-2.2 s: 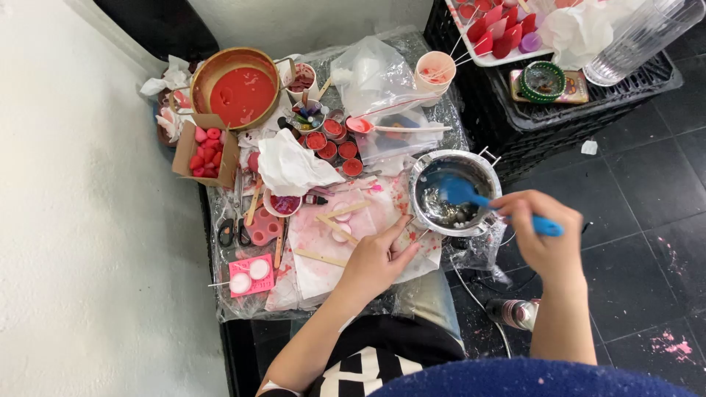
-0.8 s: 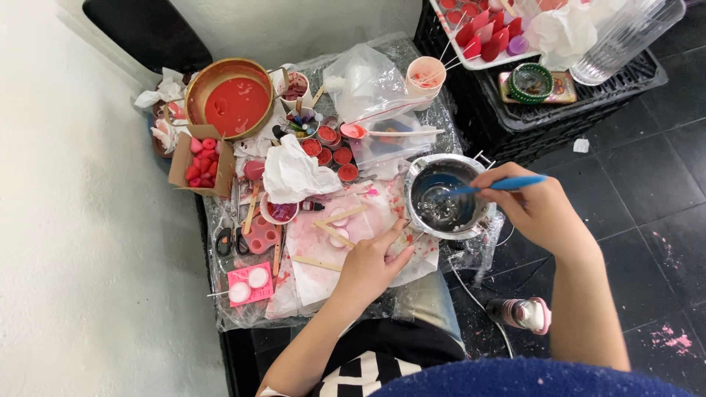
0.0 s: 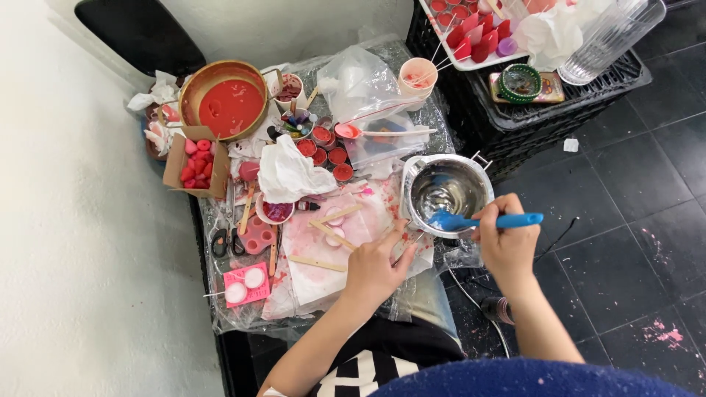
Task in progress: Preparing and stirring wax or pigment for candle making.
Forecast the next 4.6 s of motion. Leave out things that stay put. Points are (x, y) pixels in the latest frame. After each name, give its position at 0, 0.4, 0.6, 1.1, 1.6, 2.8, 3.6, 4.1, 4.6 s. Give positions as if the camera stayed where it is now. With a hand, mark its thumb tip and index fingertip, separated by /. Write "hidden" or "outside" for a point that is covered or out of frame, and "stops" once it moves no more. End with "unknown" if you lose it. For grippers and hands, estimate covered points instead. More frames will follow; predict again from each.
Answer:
blue silicone spatula: (483, 222) (494, 207) (488, 220) (499, 202) (518, 196) (507, 205) (506, 195) stops
crumpled white paper towel: (290, 173) (290, 173) (290, 173) (290, 173) (290, 173) (308, 235) (254, 93) (248, 99) (257, 118)
left hand: (414, 248)/(404, 220) (415, 250)/(405, 222) (415, 251)/(404, 222) (414, 251)/(405, 221) (413, 252)/(405, 220) (302, 219)/(301, 214) (273, 101)/(276, 107) (277, 97)/(271, 103) (422, 241)/(397, 204)
right hand: (489, 204)/(486, 213) (496, 206)/(502, 195) (493, 214)/(489, 220) (519, 187)/(509, 203) (543, 182)/(524, 184) (524, 194)/(512, 209) (524, 185)/(513, 200) (522, 186)/(513, 196) (508, 187)/(508, 189)

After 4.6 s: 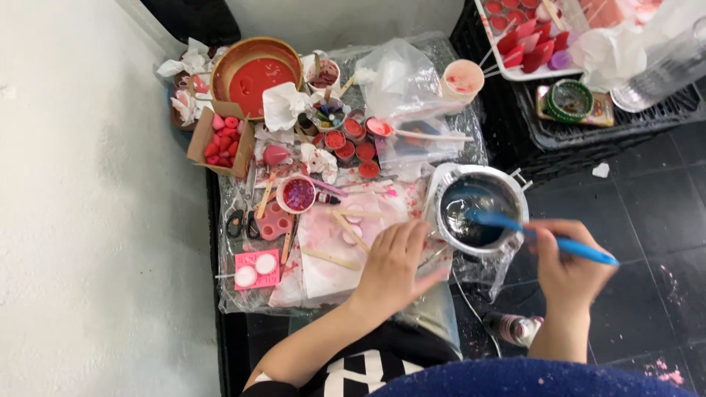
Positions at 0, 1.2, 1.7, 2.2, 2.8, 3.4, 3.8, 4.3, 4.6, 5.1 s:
blue silicone spatula: (538, 235) (528, 222) (519, 225) (535, 241) (542, 234) (519, 221) (528, 233) (518, 254) (517, 246) (520, 266)
steel melting pot with wire handle: (480, 211) (476, 221) (472, 221) (472, 219) (469, 221) stops
left hand: (447, 268)/(426, 225) (433, 266)/(425, 237) (433, 269)/(426, 239) (430, 264)/(422, 236) stops
right hand: (547, 223)/(546, 224) (529, 216)/(518, 222) (529, 245)/(516, 225) (538, 243)/(542, 238) (549, 233)/(548, 222) (521, 212)/(518, 213) (537, 221)/(531, 225) (534, 244)/(530, 249) (543, 242)/(536, 243) (551, 264)/(530, 278)

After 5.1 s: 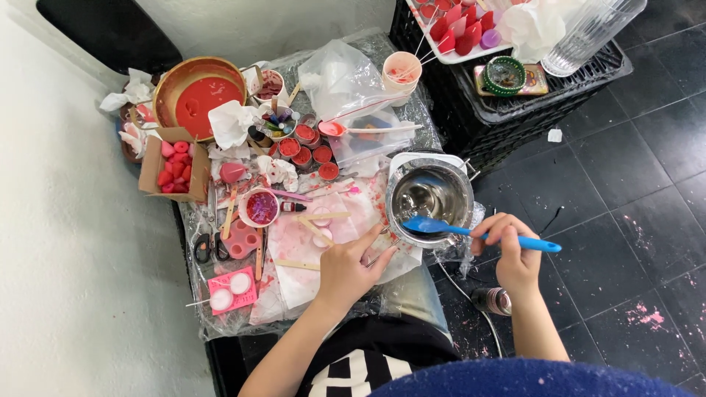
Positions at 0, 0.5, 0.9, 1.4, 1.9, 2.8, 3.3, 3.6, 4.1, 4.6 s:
blue silicone spatula: (481, 235) (498, 208) (486, 220) (488, 227) (478, 230) (472, 237) (456, 252) (445, 253) (437, 244) (471, 231)
right hand: (507, 227)/(492, 244) (516, 212)/(503, 206) (484, 206)/(481, 214) (509, 217)/(496, 224) (488, 227)/(483, 231) (474, 248)/(478, 236) (466, 245)/(460, 248) (455, 247)/(448, 253) (443, 232)/(433, 242) (483, 226)/(475, 227)

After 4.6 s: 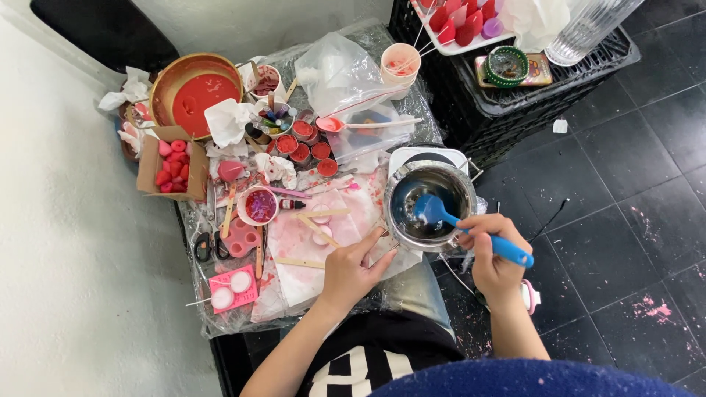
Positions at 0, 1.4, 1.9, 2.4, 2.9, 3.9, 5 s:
blue silicone spatula: (471, 230) (473, 228) (478, 209) (495, 200) (498, 193) (486, 210) (471, 191)
right hand: (483, 226)/(476, 227) (493, 227)/(479, 237) (509, 180)/(487, 215) (524, 182)/(499, 200) (525, 184)/(507, 188) (489, 202)/(492, 203) (486, 200)/(483, 198)

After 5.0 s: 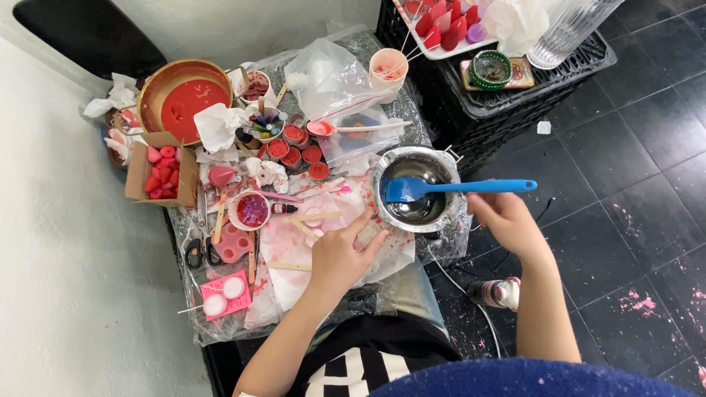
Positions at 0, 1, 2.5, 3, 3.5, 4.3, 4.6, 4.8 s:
blue silicone spatula: (460, 187) (475, 187) (467, 226) (481, 200) (477, 213) (452, 235) (457, 219) (462, 216)
right hand: (474, 196)/(471, 194) (474, 202)/(473, 183) (479, 217)/(473, 219) (493, 198)/(490, 195) (490, 206)/(487, 207) (476, 233)/(470, 236) (482, 223)/(479, 221) (494, 227)/(483, 220)

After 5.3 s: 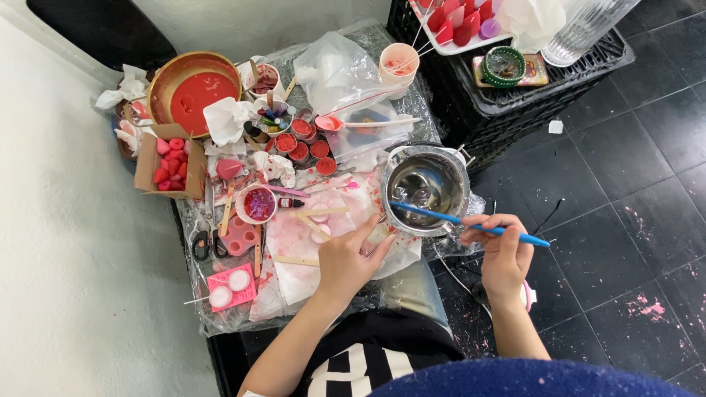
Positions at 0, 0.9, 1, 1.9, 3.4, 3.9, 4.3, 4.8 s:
blue silicone spatula: (469, 223) (473, 220) (475, 218) (463, 230) (469, 214) (454, 222) (444, 224) (486, 216)
right hand: (516, 229)/(488, 225) (526, 226)/(494, 224) (527, 227)/(495, 224) (512, 232)/(483, 239) (489, 210)/(484, 212) (460, 246)/(462, 242) (444, 239)/(447, 242) (517, 225)/(497, 239)

